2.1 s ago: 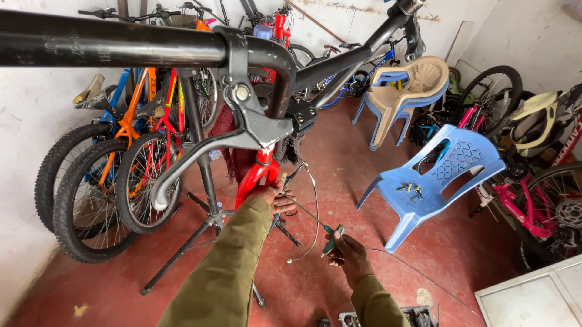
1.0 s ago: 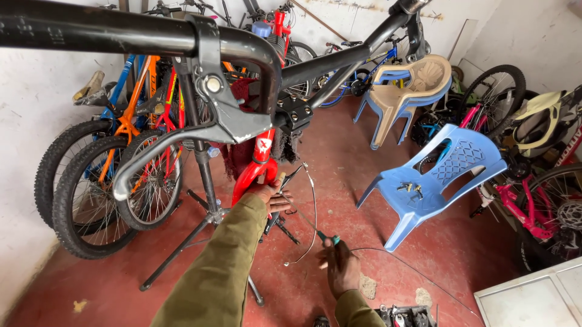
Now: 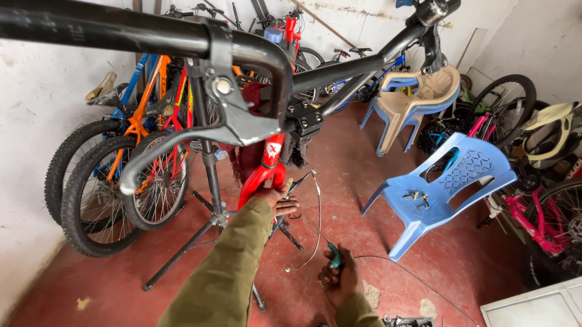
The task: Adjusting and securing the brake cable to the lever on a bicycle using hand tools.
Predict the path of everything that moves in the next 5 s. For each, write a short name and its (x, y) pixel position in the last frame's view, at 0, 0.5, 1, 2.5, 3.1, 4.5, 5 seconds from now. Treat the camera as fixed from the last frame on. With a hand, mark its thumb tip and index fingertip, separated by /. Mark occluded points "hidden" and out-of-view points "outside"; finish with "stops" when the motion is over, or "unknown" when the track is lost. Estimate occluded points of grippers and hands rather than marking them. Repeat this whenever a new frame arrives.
green T-handle hex key: (335, 256) (302, 221) (299, 208) (298, 208) (300, 215) (299, 213) (295, 215)
left hand: (288, 188)/(292, 192) (285, 187)/(288, 187) (263, 181)/(268, 176) (287, 189)/(291, 190) (284, 191)/(275, 197) (260, 195)/(247, 193) (259, 193)/(248, 191)
right hand: (340, 245)/(327, 254) (296, 218)/(291, 223) (303, 205)/(297, 208) (300, 213)/(306, 217) (303, 207)/(298, 214) (306, 196)/(297, 216) (295, 204)/(308, 219)

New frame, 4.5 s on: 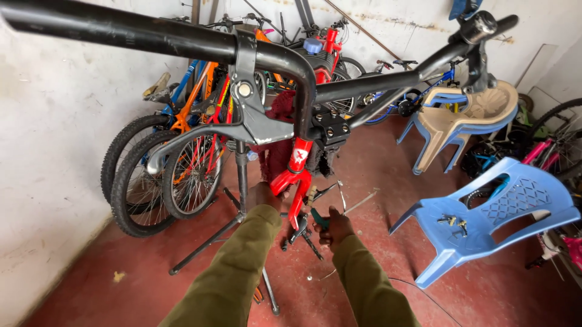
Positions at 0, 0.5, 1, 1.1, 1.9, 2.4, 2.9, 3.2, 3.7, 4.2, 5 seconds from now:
green T-handle hex key: (322, 220) (317, 221) (315, 219) (315, 220) (300, 226) (314, 223) (321, 222) (320, 223) (317, 219) (318, 216) (304, 235)
right hand: (331, 204)/(320, 222) (318, 210)/(330, 227) (311, 221)/(316, 228) (311, 220)/(308, 232) (293, 221)/(300, 227) (310, 222)/(311, 229) (314, 220)/(316, 229) (314, 221)/(320, 230) (307, 219)/(321, 222) (307, 217)/(321, 227) (296, 232)/(294, 232)

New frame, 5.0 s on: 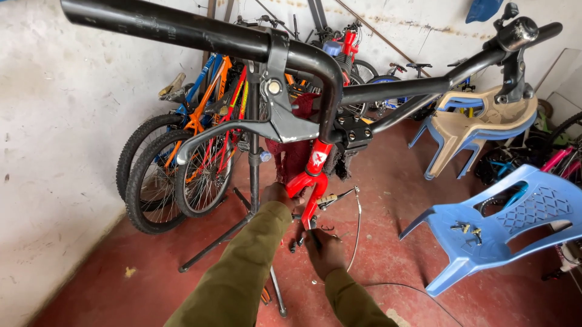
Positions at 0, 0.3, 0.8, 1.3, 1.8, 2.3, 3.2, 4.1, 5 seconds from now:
green T-handle hex key: (316, 239) (302, 240) (303, 237) (302, 236) (299, 235) (294, 233) (311, 218) (329, 215) (338, 241)
black handlebar with red fork: (353, 131) (353, 132) (351, 132) (351, 132) (350, 131) (350, 127) (353, 133) (344, 118) (343, 114)
brake arm with dangling cable: (347, 193) (347, 193) (347, 193) (347, 193) (347, 193) (347, 193) (347, 193) (319, 213) (329, 222)
left hand: (303, 201)/(287, 195) (303, 202)/(293, 203) (302, 204)/(289, 201) (304, 204)/(288, 201) (304, 208)/(286, 207) (277, 211)/(271, 222) (286, 208)/(284, 211) (316, 227)/(306, 199) (329, 207)/(323, 205)
right hand: (308, 236)/(306, 236) (294, 234)/(292, 245) (294, 234)/(299, 241) (289, 233)/(300, 241) (279, 236)/(296, 245) (277, 235)/(292, 242) (296, 215)/(298, 209) (317, 204)/(315, 212) (324, 229)/(324, 226)

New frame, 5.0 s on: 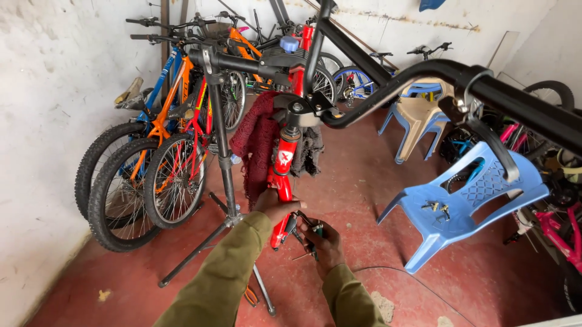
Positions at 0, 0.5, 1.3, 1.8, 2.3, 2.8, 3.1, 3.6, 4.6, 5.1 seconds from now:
green T-handle hex key: (316, 236) (315, 234) (324, 209) (325, 204) (324, 202) (324, 203) (326, 205) (318, 228) (304, 226) (308, 223)
brake arm with dangling cable: (305, 219) (301, 223) (314, 204) stops
left hand: (304, 204)/(299, 202) (291, 207)/(290, 209) (282, 172)/(290, 189) (284, 195)/(283, 187) (286, 201)/(288, 198) (287, 200)/(290, 202) (285, 199)/(289, 198) (299, 197)/(292, 196) (293, 202)/(295, 197) (296, 199)/(292, 193)
right hand: (302, 227)/(302, 223) (296, 231)/(300, 223) (304, 208)/(310, 203) (303, 204)/(309, 199) (305, 203)/(310, 199) (304, 204)/(309, 200) (303, 207)/(312, 198) (310, 223)/(310, 218) (300, 228)/(306, 225) (301, 227)/(304, 224)

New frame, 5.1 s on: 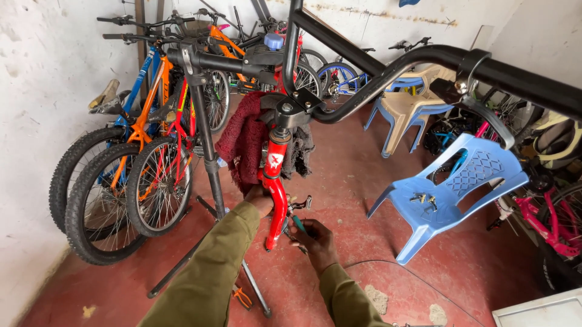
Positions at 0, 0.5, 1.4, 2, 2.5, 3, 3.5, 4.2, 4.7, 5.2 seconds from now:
green T-handle hex key: (299, 225) (296, 238) (277, 264) (347, 215) (324, 210) (316, 225) (305, 212) (314, 229) (306, 219) (304, 213)
black handlebar with red fork: (298, 106) (298, 106) (298, 108) (304, 120) (282, 124) (278, 121) (282, 122) (281, 119) (280, 119) (274, 123)
brake arm with dangling cable: (306, 203) (306, 203) (306, 203) (310, 191) (302, 218) (297, 229) (282, 217) (284, 216) (278, 214) (274, 215)
left hand: (285, 201)/(281, 194) (281, 200)/(280, 191) (263, 199)/(273, 206) (238, 194)/(238, 202) (256, 214)/(255, 229) (285, 216)/(280, 219) (279, 212)/(275, 207) (278, 212)/(277, 208) (273, 208)/(271, 205) (284, 204)/(276, 216)
right hand: (291, 230)/(295, 227) (300, 218)/(290, 229) (276, 240)/(273, 254) (332, 198)/(331, 203) (301, 213)/(309, 217) (300, 224)/(302, 232) (284, 201)/(291, 215) (291, 209)/(293, 223) (283, 206)/(289, 215) (279, 203)/(289, 217)

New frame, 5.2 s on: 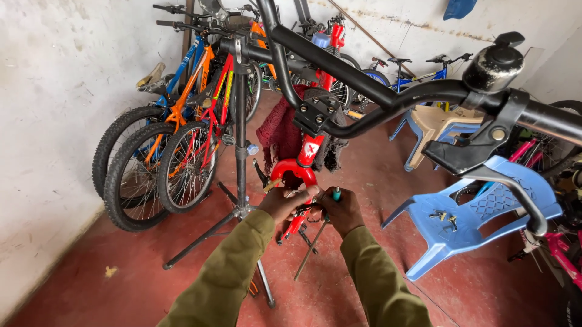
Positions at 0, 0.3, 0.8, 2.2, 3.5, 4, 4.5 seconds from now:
green T-handle hex key: (333, 202) (335, 213) (314, 241) (305, 223) (318, 233) (321, 231) (337, 240)
black handlebar with red fork: (315, 115) (312, 110) (316, 109) (315, 103) (320, 108) (320, 116) (322, 118)
brake arm with dangling cable: (305, 200) (299, 195) (294, 186) (294, 187) (304, 199) (304, 202) (314, 202)
left hand: (314, 192)/(303, 203) (322, 202)/(289, 211) (314, 190)/(303, 186) (315, 191)/(301, 175) (300, 200)/(299, 195) (300, 202)/(298, 195) (304, 202)/(305, 196)
right hand: (311, 188)/(318, 204) (324, 184)/(316, 204) (301, 232)/(307, 237) (304, 228)/(303, 228) (320, 216)/(313, 230) (321, 212)/(316, 229) (338, 224)/(330, 232)

